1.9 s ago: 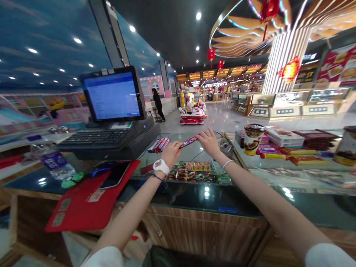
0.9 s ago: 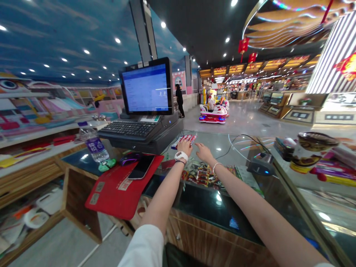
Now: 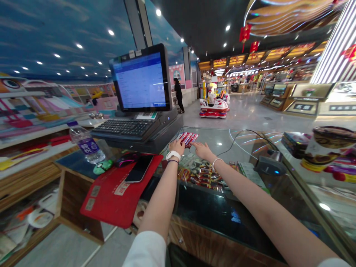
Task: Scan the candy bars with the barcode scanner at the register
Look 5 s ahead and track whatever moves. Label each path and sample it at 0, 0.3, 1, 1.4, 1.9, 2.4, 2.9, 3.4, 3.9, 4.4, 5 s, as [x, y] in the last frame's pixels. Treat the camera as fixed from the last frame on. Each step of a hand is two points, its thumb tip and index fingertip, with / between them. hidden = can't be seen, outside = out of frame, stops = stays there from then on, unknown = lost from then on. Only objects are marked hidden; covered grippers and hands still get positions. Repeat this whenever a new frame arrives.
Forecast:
yellow candy bar: outside outside outside outside outside outside outside outside outside outside [267, 140]
left hand: [183, 142]/[182, 139] [183, 142]/[182, 139] [186, 141]/[185, 137] [194, 143]/[195, 136] [240, 147]/[242, 139] [317, 170]/[321, 159] [355, 176]/[354, 162] [348, 179]/[345, 162] [344, 177]/[347, 169] [327, 166]/[334, 159] [254, 143]/[257, 138]
right hand: [197, 150]/[190, 143] [196, 150]/[188, 143] [196, 149]/[191, 141] [205, 154]/[201, 143] [260, 151]/[254, 134] [329, 175]/[320, 158] outside outside outside outside/[354, 162] [275, 145]/[269, 139]

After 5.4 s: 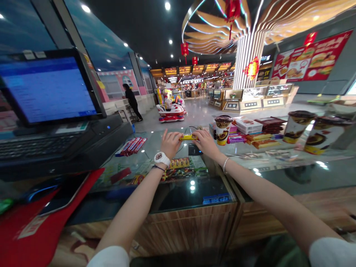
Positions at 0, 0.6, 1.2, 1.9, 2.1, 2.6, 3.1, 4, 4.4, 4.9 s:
yellow candy bar: [187, 137] [190, 136] [192, 138] [183, 135] [183, 135] [179, 133] [178, 134] [174, 135] stops
black barcode scanner: [195, 149] [195, 149] [195, 149] [195, 149] [195, 149] [194, 152] [209, 124] [185, 140] stops
left hand: [181, 140]/[184, 135] [184, 140]/[184, 134] [185, 142]/[186, 136] [176, 139]/[177, 135] [176, 139]/[177, 135] [173, 138]/[173, 133] [173, 138]/[173, 134] [170, 139]/[169, 136] stops
right hand: [194, 141]/[190, 135] [197, 138]/[196, 131] [198, 140]/[195, 135] [210, 148]/[198, 141] [208, 148]/[197, 142] [203, 148]/[194, 144] [200, 137]/[200, 135] [189, 150]/[193, 149] stops

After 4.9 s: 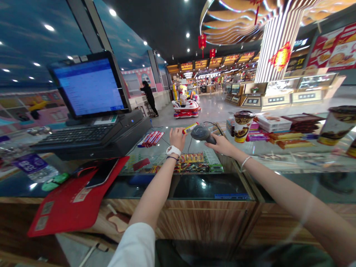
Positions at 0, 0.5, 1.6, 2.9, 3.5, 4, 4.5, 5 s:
yellow candy bar: [190, 128] [190, 128] [192, 128] [167, 136] [164, 139] stops
black barcode scanner: [201, 133] [199, 137] [215, 143] stops
left hand: [186, 133]/[185, 130] [184, 133]/[186, 129] [187, 133]/[187, 130] [166, 142]/[164, 140] [165, 144]/[162, 144] [159, 146]/[157, 141] stops
right hand: [205, 144]/[206, 142] [207, 147]/[201, 136] [224, 145]/[212, 142] [176, 150]/[170, 140] [168, 148]/[164, 142] [162, 150]/[160, 143] stops

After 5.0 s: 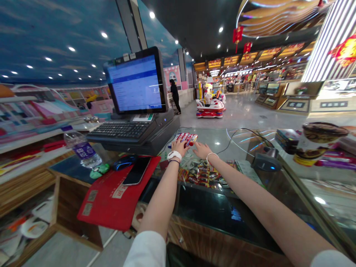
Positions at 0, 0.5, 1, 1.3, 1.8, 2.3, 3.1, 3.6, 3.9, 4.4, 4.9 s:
purple candy bar: [337, 165] [337, 165] [337, 165] [337, 165] [337, 165] [337, 165] [336, 152] [344, 156] outside [308, 145] [255, 135]
left hand: [189, 147]/[187, 142] [191, 148]/[189, 140] [200, 154]/[200, 142] [224, 158]/[223, 143] [293, 178]/[298, 160] [337, 171]/[345, 156] [329, 164]/[321, 150] [330, 165]/[331, 156] [331, 172]/[340, 156] [280, 152]/[293, 141] [240, 142]/[247, 133]
right hand: [193, 150]/[191, 142] [194, 151]/[193, 142] [207, 155]/[203, 142] [229, 162]/[224, 144] [319, 176]/[314, 152] outside/[345, 145] [351, 164]/[337, 149] [355, 164]/[346, 157] outside [315, 150]/[310, 142] [263, 139]/[260, 133]

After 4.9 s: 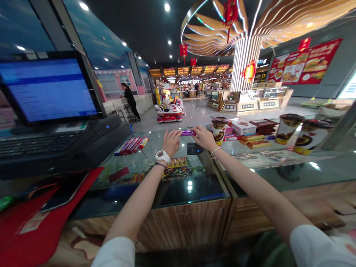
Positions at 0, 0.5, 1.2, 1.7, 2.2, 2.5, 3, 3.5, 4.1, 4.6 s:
purple candy bar: [187, 133] [185, 137] [188, 138] [188, 139] [183, 137] [180, 137] [179, 137] [176, 138] stops
black barcode scanner: [195, 148] [195, 148] [195, 148] [195, 148] [195, 148] [196, 149] [196, 150] [191, 137] [183, 141] [183, 141]
left hand: [179, 141]/[183, 133] [179, 140]/[181, 135] [183, 141]/[184, 136] [183, 142]/[183, 137] [177, 141]/[178, 137] [174, 141]/[175, 137] [174, 142]/[175, 138] [174, 141]/[173, 138] [170, 141]/[170, 138] [169, 141]/[169, 138]
right hand: [193, 136]/[191, 132] [191, 141]/[188, 133] [193, 140]/[191, 134] [194, 140]/[191, 136] [206, 138]/[197, 133] [206, 148]/[194, 143] [203, 151]/[194, 147] [193, 147]/[192, 141] [187, 148]/[189, 147] [188, 147]/[189, 147]

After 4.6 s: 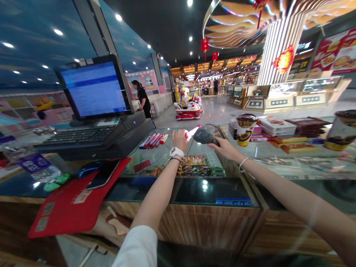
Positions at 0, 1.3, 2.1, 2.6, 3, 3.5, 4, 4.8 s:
purple candy bar: [192, 132] [198, 132] [189, 133] [172, 135] [171, 140] stops
black barcode scanner: [204, 136] [219, 147] [215, 148] stops
left hand: [188, 136]/[188, 133] [193, 137]/[192, 134] [185, 138]/[184, 135] [171, 141]/[169, 139] [171, 143]/[168, 140] [168, 143]/[164, 139] [161, 145]/[163, 142] [161, 145]/[164, 144]
right hand: [208, 144]/[209, 143] [227, 147]/[215, 142] [214, 141]/[202, 134] [181, 146]/[177, 138] [174, 146]/[171, 138] [175, 148]/[170, 140] [170, 149]/[165, 143] [170, 149]/[165, 142]

